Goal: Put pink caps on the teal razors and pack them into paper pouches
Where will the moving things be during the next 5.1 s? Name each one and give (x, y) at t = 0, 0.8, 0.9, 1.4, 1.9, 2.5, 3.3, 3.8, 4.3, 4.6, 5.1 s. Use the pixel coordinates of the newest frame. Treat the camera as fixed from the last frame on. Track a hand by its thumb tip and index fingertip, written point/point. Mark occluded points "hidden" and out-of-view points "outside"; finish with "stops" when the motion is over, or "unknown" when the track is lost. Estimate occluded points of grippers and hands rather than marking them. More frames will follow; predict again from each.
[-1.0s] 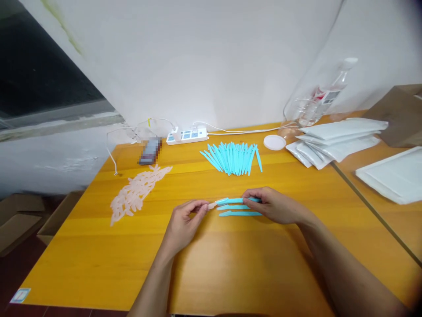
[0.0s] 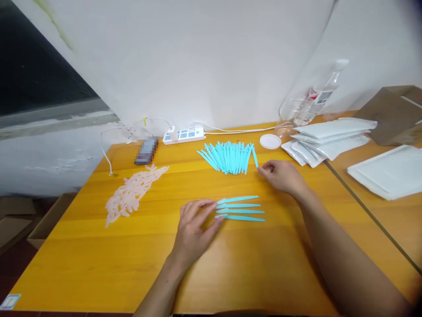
teal razor: (255, 157) (272, 165) (277, 163) (242, 194) (236, 206) (239, 227) (238, 221) stops
teal razor: hidden hidden hidden hidden hidden (248, 158) (249, 159) (261, 155) (244, 183) (238, 198) (236, 199)
translucent pink cap: hidden (116, 218) (120, 218) (160, 211) (210, 203) (224, 226) (219, 221) stops
translucent pink cap: hidden hidden hidden hidden hidden hidden hidden hidden (142, 211) (209, 199) (217, 202)
left hand: (217, 219)/(220, 207) (116, 224)/(116, 220) (117, 224)/(118, 218) (148, 217)/(148, 212) (204, 201)/(201, 202) (220, 229)/(225, 226) unknown
right hand: (258, 169)/(261, 172) (271, 168)/(276, 171) (275, 169)/(278, 172) (253, 198)/(255, 206) (249, 207)/(248, 215) (249, 224)/(251, 233) (249, 159)/(250, 163) (260, 162)/(262, 162) (244, 184)/(244, 189) (240, 198)/(240, 204) (241, 201)/(241, 207)

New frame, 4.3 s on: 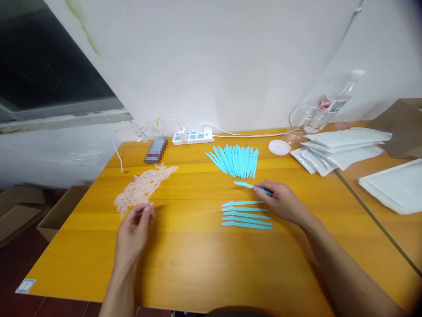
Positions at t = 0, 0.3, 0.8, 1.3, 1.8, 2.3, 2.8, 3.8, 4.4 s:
teal razor: (254, 188) (247, 202) (245, 203) (245, 231) stops
teal razor: hidden hidden hidden hidden (256, 164) (265, 164) (269, 172) (250, 189) (249, 192)
translucent pink cap: (151, 208) (217, 201) (225, 204) (229, 232) (226, 229) stops
translucent pink cap: hidden hidden hidden hidden hidden (121, 205) (122, 214) hidden hidden
left hand: (152, 209)/(152, 208) (217, 206)/(217, 204) (222, 208)/(224, 205) (234, 234)/(241, 227) (182, 217)/(182, 210) (125, 207)/(121, 205) (123, 216)/(120, 211) (168, 215)/(170, 214) (163, 219)/(169, 213)
right hand: (254, 189)/(253, 194) (250, 202)/(248, 208) (250, 205)/(250, 211) (252, 227)/(252, 233) (264, 172)/(268, 176) (264, 168)/(268, 172) (268, 178)/(270, 180) (250, 192)/(252, 193) (249, 194)/(251, 195)

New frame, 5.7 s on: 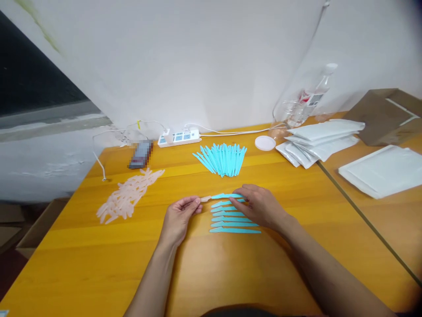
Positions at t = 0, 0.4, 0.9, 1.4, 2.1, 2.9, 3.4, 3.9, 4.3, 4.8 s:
teal razor: (231, 196) (230, 216) (238, 240) (237, 235) stops
teal razor: hidden hidden hidden (241, 161) (245, 182) (237, 199) (236, 201) (235, 203) (234, 217) (238, 240)
translucent pink cap: (205, 199) (213, 219) (218, 238) stops
translucent pink cap: hidden hidden hidden hidden (132, 212) hidden hidden (210, 206) (215, 218) (217, 244)
left hand: (199, 201)/(199, 199) (216, 224)/(218, 217) (205, 236)/(207, 226) (137, 201)/(138, 198) (124, 217)/(128, 210) (149, 215)/(153, 212) (154, 210)/(160, 206) (204, 213)/(209, 211) (216, 227)/(220, 222) (181, 230)/(180, 221)
right hand: (232, 198)/(234, 198) (232, 219)/(232, 218) (248, 241)/(245, 231) (238, 169)/(245, 174) (250, 183)/(253, 188) (242, 199)/(246, 206) (241, 201)/(246, 207) (243, 203)/(245, 211) (242, 217)/(250, 225) (247, 192)/(253, 199)

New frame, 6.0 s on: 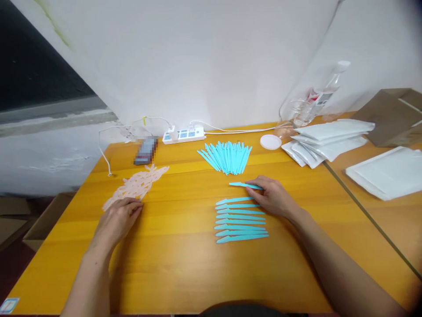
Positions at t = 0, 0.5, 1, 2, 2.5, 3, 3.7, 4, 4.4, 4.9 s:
teal razor: (248, 186) (247, 190) (244, 191) (244, 220) (247, 246) stops
translucent pink cap: hidden (141, 200) (170, 202) (227, 223) (225, 246) stops
white paper pouch: (387, 173) (387, 173) (387, 173) (387, 173) (387, 173) (387, 173) (387, 173) (387, 173) (356, 182) (295, 200)
left hand: (140, 208)/(143, 207) (137, 209)/(143, 203) (172, 203)/(173, 196) (230, 231)/(235, 220) (209, 227)/(221, 216) (203, 220)/(224, 211) (201, 234)/(225, 227) (196, 224)/(203, 208) (199, 224)/(203, 207) (271, 201)/(267, 187)
right hand: (249, 189)/(244, 187) (247, 192)/(243, 191) (245, 195)/(240, 194) (245, 216)/(239, 211) (257, 191)/(254, 191) (259, 189)/(256, 188) (264, 186)/(262, 185) (371, 174)/(378, 172) unknown

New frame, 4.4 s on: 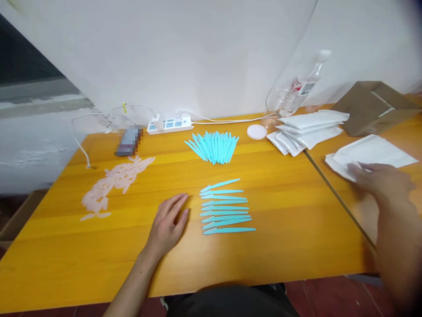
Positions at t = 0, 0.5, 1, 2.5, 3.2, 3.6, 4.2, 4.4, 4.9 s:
teal razor: (222, 192) (222, 192) (222, 192) (228, 190) (227, 161) hidden hidden hidden hidden
teal razor: (224, 197) (224, 197) (224, 197) (224, 197) (224, 197) (240, 197) (225, 164) (235, 169) hidden
white paper pouch: (326, 165) (269, 180) (275, 174) (278, 171) (277, 173) stops
left hand: (185, 212)/(188, 195) (252, 186)/(250, 174) (243, 172)/(238, 169) (233, 190)/(233, 192) (216, 156)/(213, 152) (235, 189)/(237, 190) (213, 165)/(207, 150) (223, 167)/(224, 162) (232, 203)/(234, 204)

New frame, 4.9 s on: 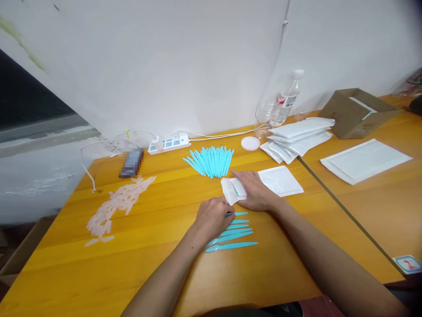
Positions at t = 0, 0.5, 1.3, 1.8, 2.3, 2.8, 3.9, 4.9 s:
teal razor: (231, 214) (204, 187) hidden hidden hidden hidden hidden hidden
teal razor: (235, 222) (235, 222) (229, 220) (200, 185) hidden hidden hidden hidden
teal razor: (231, 232) (231, 232) (231, 232) (231, 232) (231, 232) (231, 232) (231, 232) (200, 196)
translucent pink cap: (207, 237) (207, 237) (207, 237) (207, 237) hidden hidden hidden (188, 187)
white paper pouch: (264, 184) (262, 184) (260, 185) (260, 186) (260, 184) (260, 187) (258, 189) (255, 188)
left hand: (231, 216)/(233, 217) (199, 185)/(190, 172) (231, 219)/(234, 224) (194, 181)/(184, 174) (231, 200)/(233, 201) (230, 220)/(233, 223) (230, 216)/(235, 218) (189, 190)/(181, 184)
right hand: (237, 197)/(230, 173) (237, 197)/(230, 171) (236, 199)/(227, 175) (235, 199)/(227, 174) (233, 199)/(226, 174) (236, 200)/(227, 175) (231, 203)/(224, 176) (228, 203)/(223, 176)

